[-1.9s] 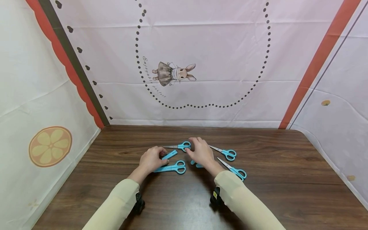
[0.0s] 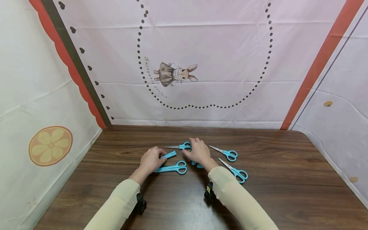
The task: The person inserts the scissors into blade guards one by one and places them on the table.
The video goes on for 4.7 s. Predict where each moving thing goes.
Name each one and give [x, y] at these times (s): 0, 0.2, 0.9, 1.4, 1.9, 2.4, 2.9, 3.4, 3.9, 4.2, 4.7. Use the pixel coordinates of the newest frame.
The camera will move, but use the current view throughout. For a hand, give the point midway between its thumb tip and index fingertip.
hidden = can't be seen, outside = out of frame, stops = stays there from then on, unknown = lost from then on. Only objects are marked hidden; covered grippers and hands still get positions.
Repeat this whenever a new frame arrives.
blue-handled scissors: [181, 147] [181, 147] [181, 147] [181, 147] [181, 147] [181, 147] [183, 147] [181, 147] [182, 149] [186, 148] [191, 151]
blue blade guard: [169, 155] [167, 155] [164, 154] [163, 154] [162, 155] [161, 155] [160, 155] [159, 156] stops
left hand: [164, 158] [162, 158] [159, 158] [157, 158] [156, 159] [155, 159] [154, 159] stops
right hand: [184, 145] [184, 145] [183, 146] [182, 147] [183, 146] [184, 145] [186, 146] [185, 147] [186, 148] [190, 147] [195, 149]

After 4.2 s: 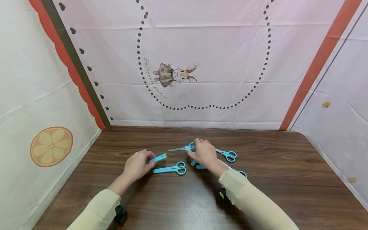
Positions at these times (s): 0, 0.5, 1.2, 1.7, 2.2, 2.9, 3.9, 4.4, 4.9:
blue-handled scissors: [185, 148] [191, 151] [194, 153] [199, 154] [205, 155] [209, 156] [209, 158] [208, 158] [206, 159]
blue blade guard: [159, 158] [160, 158] [162, 158] [167, 159] [172, 159] [177, 160] [183, 161] [185, 160] [187, 160]
left hand: [153, 162] [154, 162] [155, 162] [160, 162] [166, 162] [171, 162] [177, 162] [179, 162] [180, 162]
right hand: [189, 147] [195, 149] [198, 152] [203, 153] [209, 155] [214, 154] [213, 157] [212, 157] [210, 157]

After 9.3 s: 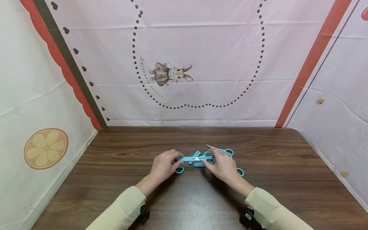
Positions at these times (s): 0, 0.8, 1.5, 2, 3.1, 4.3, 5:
blue-handled scissors: [200, 158] [200, 157] [201, 157] [201, 157] [199, 156] [193, 156] [187, 152]
blue blade guard: [186, 159] [187, 158] [189, 158] [190, 158] [190, 158] [182, 157] [177, 153]
left hand: [180, 161] [181, 160] [183, 159] [185, 160] [184, 160] [177, 159] [171, 156]
right hand: [204, 157] [203, 155] [203, 155] [204, 155] [202, 155] [196, 155] [191, 151]

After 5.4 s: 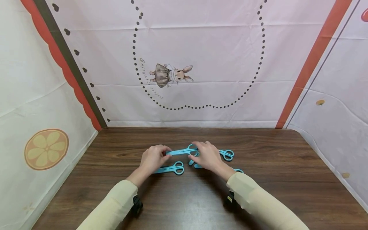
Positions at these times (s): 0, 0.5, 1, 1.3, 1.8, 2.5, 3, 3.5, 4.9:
blue-handled scissors: [185, 151] [182, 150] [179, 149] [175, 149] [174, 150] stops
blue blade guard: [175, 153] [172, 151] [169, 150] [166, 151] [165, 152] stops
left hand: [169, 155] [166, 153] [163, 152] [160, 152] [158, 154] [158, 156] stops
right hand: [188, 150] [186, 149] [183, 147] [180, 148] [178, 149] stops

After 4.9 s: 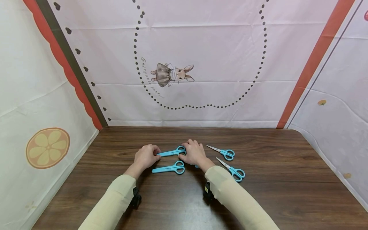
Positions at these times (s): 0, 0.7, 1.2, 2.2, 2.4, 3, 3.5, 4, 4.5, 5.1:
left hand: [158, 157] [158, 157] [157, 155] [162, 155] [164, 155] [169, 157] [173, 160] [177, 161] [183, 161] [190, 161]
right hand: [178, 151] [178, 150] [179, 150] [185, 149] [186, 148] [190, 145] [197, 143] [205, 140] [211, 145] [218, 150]

